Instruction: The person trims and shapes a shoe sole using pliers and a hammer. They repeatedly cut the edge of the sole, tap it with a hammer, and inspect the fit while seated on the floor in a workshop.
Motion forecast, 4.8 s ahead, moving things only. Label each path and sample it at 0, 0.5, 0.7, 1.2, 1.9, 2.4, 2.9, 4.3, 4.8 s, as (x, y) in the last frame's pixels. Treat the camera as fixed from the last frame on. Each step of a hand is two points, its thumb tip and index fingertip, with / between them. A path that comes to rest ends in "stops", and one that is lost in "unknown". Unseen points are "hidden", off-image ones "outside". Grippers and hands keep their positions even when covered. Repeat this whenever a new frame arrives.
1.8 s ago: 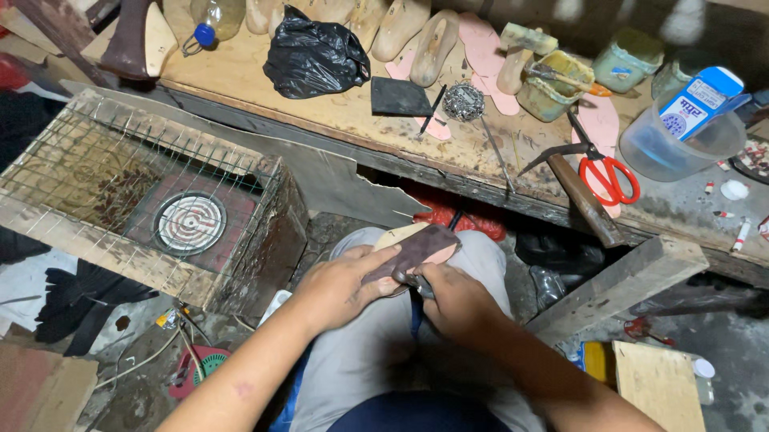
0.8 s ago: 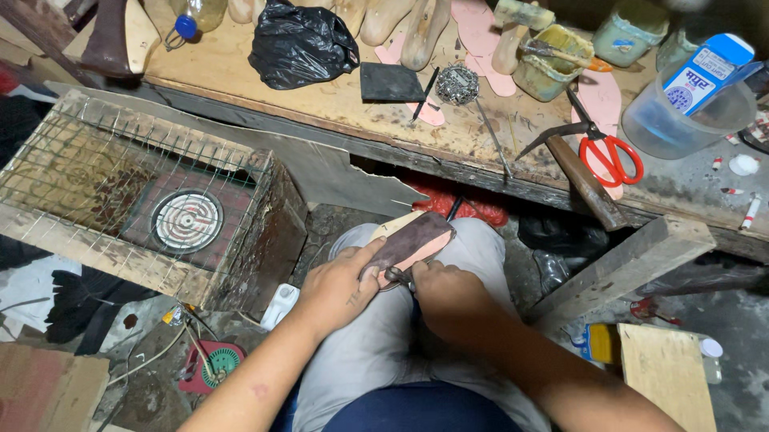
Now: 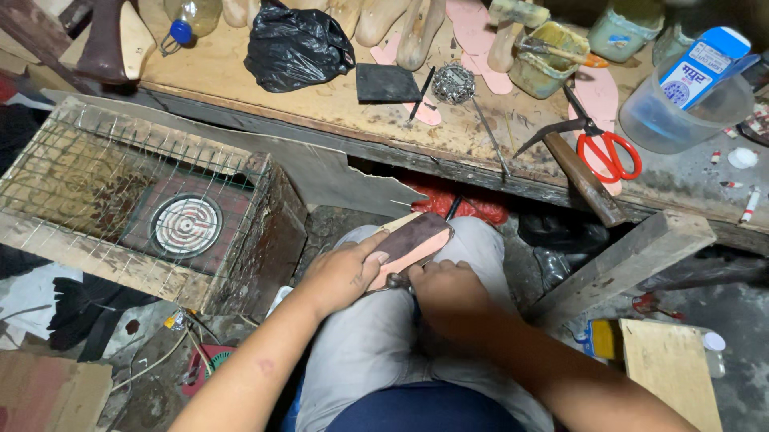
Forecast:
brown shoe with pink sole on a wooden last: (402, 246) (398, 253) (396, 252) (398, 248) (404, 258) (402, 259) (406, 257) (385, 229) (411, 242)
metal pincer pliers with gray handles: (406, 282) (396, 320) (406, 321) stops
cobbler's hammer with wooden handle: (576, 172) (576, 172) (576, 172) (563, 157) (453, 258) (430, 267) (440, 257) (553, 166) (553, 166)
left hand: (380, 261)/(384, 230) (390, 261)/(383, 231) (398, 252)/(385, 233) (382, 299)/(350, 249) (387, 279)/(391, 258) (389, 281)/(393, 260) (389, 278)/(394, 254) (408, 258)/(394, 221) (368, 274)/(356, 239)
right hand: (427, 303)/(423, 283) (406, 347)/(393, 299) (441, 263)/(444, 232) (565, 181)/(580, 153) (452, 279)/(446, 247) (436, 282)/(436, 263) (444, 291)/(436, 261) (427, 253)/(426, 217) (414, 290)/(412, 268)

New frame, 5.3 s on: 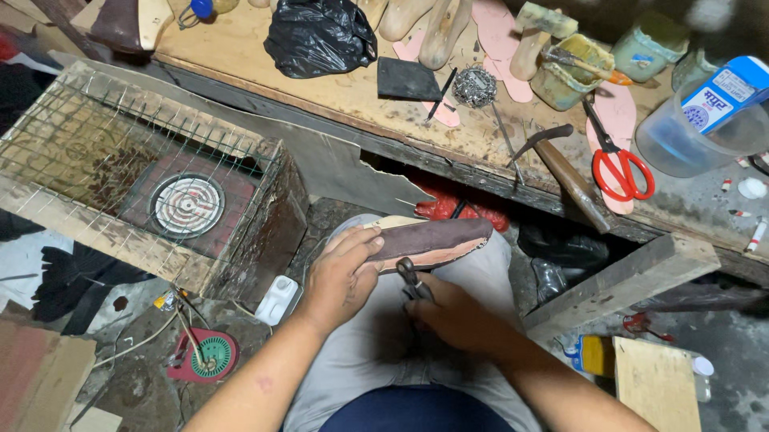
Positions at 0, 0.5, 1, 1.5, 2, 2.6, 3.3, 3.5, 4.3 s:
brown shoe with pink sole on a wooden last: (418, 242) (421, 246) (417, 244) (423, 239) (410, 242) (432, 264) (401, 247) (392, 245) (413, 239)
metal pincer pliers with gray handles: (416, 289) (407, 297) (402, 291) (403, 286) (498, 236) (456, 205) (457, 228) (483, 229) (420, 276)
left hand: (371, 266)/(378, 242) (376, 278)/(381, 254) (368, 274)/(377, 243) (388, 256)/(386, 224) (380, 278)/(339, 224) (420, 316)/(405, 283) (394, 300)/(389, 263) (357, 266)/(344, 229) (386, 285)/(397, 251)
right hand: (408, 305)/(401, 284) (406, 313)/(410, 301) (408, 304)/(414, 301) (410, 306)/(413, 297) (479, 211)/(484, 213) (440, 204)/(417, 200) (452, 200)/(449, 202) (453, 218)/(464, 215) (429, 290)/(433, 279)

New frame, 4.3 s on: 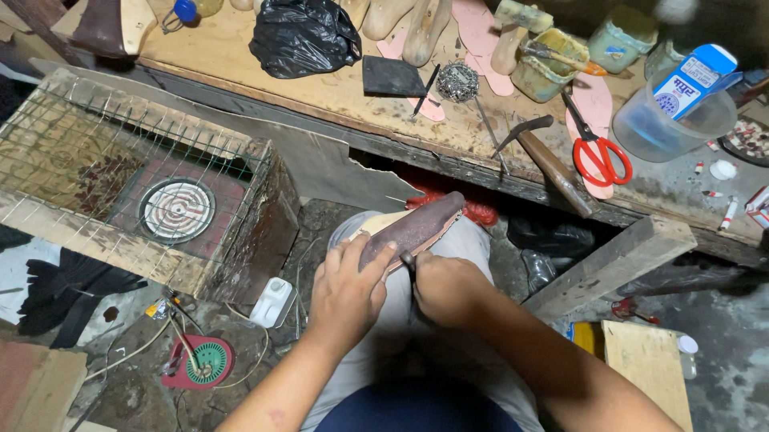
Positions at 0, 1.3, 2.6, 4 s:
metal pincer pliers with gray handles: (413, 269) (398, 280) (411, 273) (425, 258)
left hand: (380, 280)/(389, 245) (367, 280)/(379, 245) (390, 268)/(389, 228) (406, 256)/(396, 212)
right hand: (423, 284)/(426, 273) (412, 296)/(411, 290) (428, 286)/(429, 274) (443, 270)/(444, 261)

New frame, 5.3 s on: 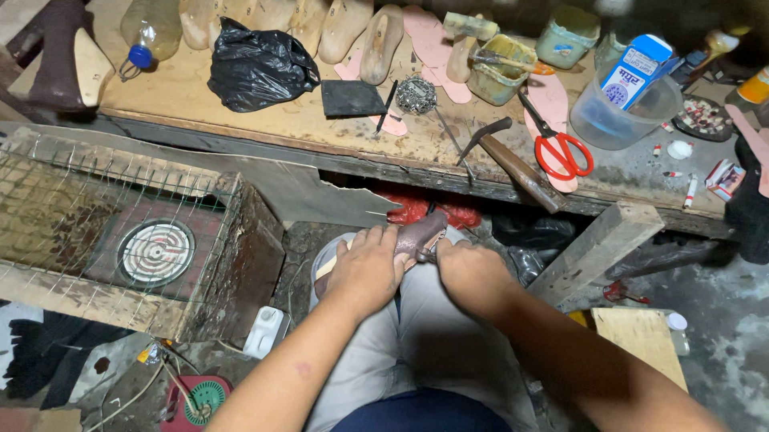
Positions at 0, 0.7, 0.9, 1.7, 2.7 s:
brown shoe with pink sole on a wooden last: (394, 247) (396, 243) (394, 247) (393, 246) (394, 270)
metal pincer pliers with gray handles: (430, 257) (433, 283) (431, 282) (456, 212) (416, 156)
left hand: (408, 261)/(393, 226) (401, 254)/(389, 228) (400, 261)/(390, 230) (408, 261)/(392, 236) (401, 284)/(410, 247)
right hand: (448, 259)/(450, 255) (433, 287)/(431, 289) (420, 288)/(414, 294) (458, 232)/(467, 208) (496, 166)/(515, 155)

